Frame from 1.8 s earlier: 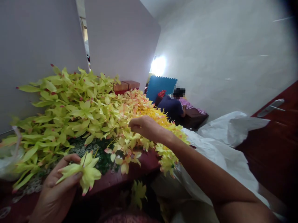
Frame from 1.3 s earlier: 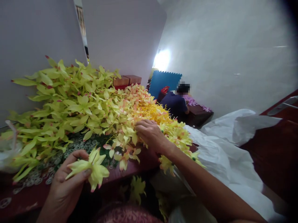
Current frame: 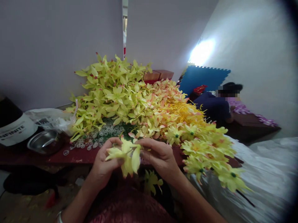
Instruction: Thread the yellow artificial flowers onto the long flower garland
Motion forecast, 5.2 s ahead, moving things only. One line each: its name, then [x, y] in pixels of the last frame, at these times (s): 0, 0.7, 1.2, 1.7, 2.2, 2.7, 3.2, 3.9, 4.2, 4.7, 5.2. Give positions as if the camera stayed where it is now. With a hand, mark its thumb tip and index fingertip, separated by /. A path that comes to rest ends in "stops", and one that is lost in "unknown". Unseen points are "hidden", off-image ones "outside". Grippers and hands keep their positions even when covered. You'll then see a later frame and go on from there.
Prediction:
yellow artificial flower: [126, 155] [124, 157] [124, 157] [121, 160] [119, 158] [118, 158] [118, 160] [117, 157] [119, 158] [120, 157] [111, 143]
left hand: [127, 159]/[120, 143] [124, 160]/[120, 144] [125, 161]/[120, 145] [123, 163]/[118, 144] [121, 160]/[118, 142] [119, 158]/[118, 142] [119, 158]/[119, 143] [122, 159]/[114, 138] [122, 161]/[114, 137] [121, 157]/[118, 151] [112, 143]/[107, 138]
right hand: [139, 151]/[134, 148] [136, 154]/[130, 151] [137, 155]/[130, 151] [132, 157]/[125, 154] [131, 158]/[124, 151] [131, 161]/[120, 155] [129, 165]/[117, 161] [129, 167]/[119, 161] [134, 160]/[127, 154] [132, 158]/[126, 158] [142, 149]/[137, 148]

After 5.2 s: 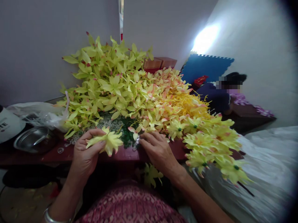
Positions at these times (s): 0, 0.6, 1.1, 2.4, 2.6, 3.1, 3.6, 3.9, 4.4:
yellow artificial flower: [108, 141] [113, 137] [115, 139] [116, 137] [117, 137] [115, 137] [117, 138] [117, 138] [114, 137]
small green plastic flower base: hidden hidden hidden [136, 122] [134, 126] [131, 128] [131, 130] [129, 131] [126, 132]
left hand: [109, 140]/[103, 135] [114, 136]/[109, 131] [114, 140]/[112, 135] [116, 140]/[116, 135] [116, 139]/[116, 135] [116, 140]/[117, 136] [117, 140]/[118, 136] [116, 140]/[117, 136] [114, 139]/[112, 134]
right hand: [143, 145]/[137, 144] [134, 145]/[136, 147] [146, 131]/[143, 130] [137, 121]/[134, 120] [136, 122]/[133, 122] [132, 127]/[129, 127] [135, 131]/[130, 127] [134, 130]/[129, 127] [133, 135]/[128, 124]

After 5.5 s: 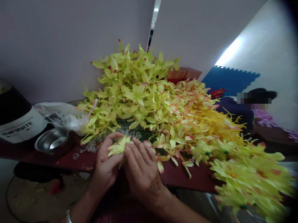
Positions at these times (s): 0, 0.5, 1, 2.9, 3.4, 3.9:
yellow artificial flower: [121, 147] [116, 147] [115, 147] [139, 144] [181, 148] [241, 155]
left hand: [127, 152]/[121, 137] [119, 149]/[116, 134] [114, 145]/[115, 133] unknown
right hand: [130, 162]/[125, 150] [125, 164]/[120, 152] [123, 163]/[117, 151] [150, 148]/[144, 150] unknown

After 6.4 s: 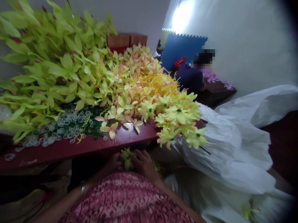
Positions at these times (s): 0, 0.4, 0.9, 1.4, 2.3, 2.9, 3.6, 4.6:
yellow artificial flower: [127, 157] [139, 152] [145, 153] [123, 90] [175, 96] stops
pink-handled needle tool: hidden hidden [81, 123] [66, 98] [103, 119] [117, 84] [136, 69] hidden
left hand: [129, 156]/[130, 153] [112, 168]/[109, 171] [97, 122]/[93, 122] [87, 97]/[80, 91] [116, 120]/[116, 120] [130, 85]/[127, 91] [145, 75]/[144, 74] [150, 62]/[146, 72]
right hand: [134, 160]/[129, 155] [146, 156]/[140, 150] [153, 159]/[149, 150] [122, 92]/[121, 97] [185, 94]/[182, 84] [165, 75]/[160, 78] [157, 81]/[156, 82] [172, 24]/[170, 32]

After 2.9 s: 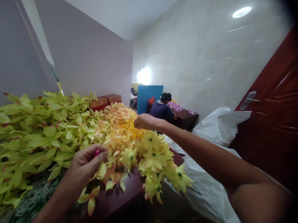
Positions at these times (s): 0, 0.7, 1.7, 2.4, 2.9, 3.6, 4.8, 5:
pink-handled needle tool: [98, 152] [114, 132] hidden hidden hidden hidden hidden hidden
yellow plastic stamen: hidden hidden [129, 110] [96, 197] [86, 215] outside outside outside
left hand: [108, 152]/[108, 154] [121, 136]/[121, 134] [124, 126]/[123, 131] outside/[100, 220] outside outside outside/[80, 222] outside/[90, 222]
right hand: [139, 126]/[136, 129] [135, 131]/[134, 132] [131, 108]/[131, 110] [104, 189]/[103, 186] [89, 213]/[86, 212] [86, 215]/[84, 217] [127, 174]/[126, 179] [123, 168]/[125, 176]

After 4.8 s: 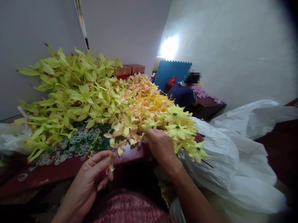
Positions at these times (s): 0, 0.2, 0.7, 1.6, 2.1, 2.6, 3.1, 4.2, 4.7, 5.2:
yellow plastic stamen: [110, 163] [117, 162] [121, 159] hidden hidden hidden hidden hidden hidden hidden
pink-tipped yellow petal piece: hidden [146, 130] [129, 142] [112, 158] [106, 163] [104, 155] [102, 166] [103, 166] stops
pink-tipped yellow petal piece: hidden hidden hidden hidden hidden [134, 140] [138, 134] [115, 158] stops
left hand: [114, 158]/[115, 155] [121, 159]/[122, 157] [123, 157]/[125, 156] [118, 160]/[112, 146] [117, 163]/[106, 144] [102, 149]/[108, 146] [104, 163]/[106, 150] [112, 168]/[107, 155] [111, 168]/[107, 158] [113, 168]/[107, 159]
right hand: [149, 135]/[147, 139] [148, 129]/[149, 135] [135, 141]/[135, 146] [129, 166]/[120, 154] [110, 177]/[103, 161] [140, 144]/[133, 137] [142, 139]/[139, 141] [121, 149]/[120, 149] [122, 149]/[122, 149] [121, 151]/[120, 151]

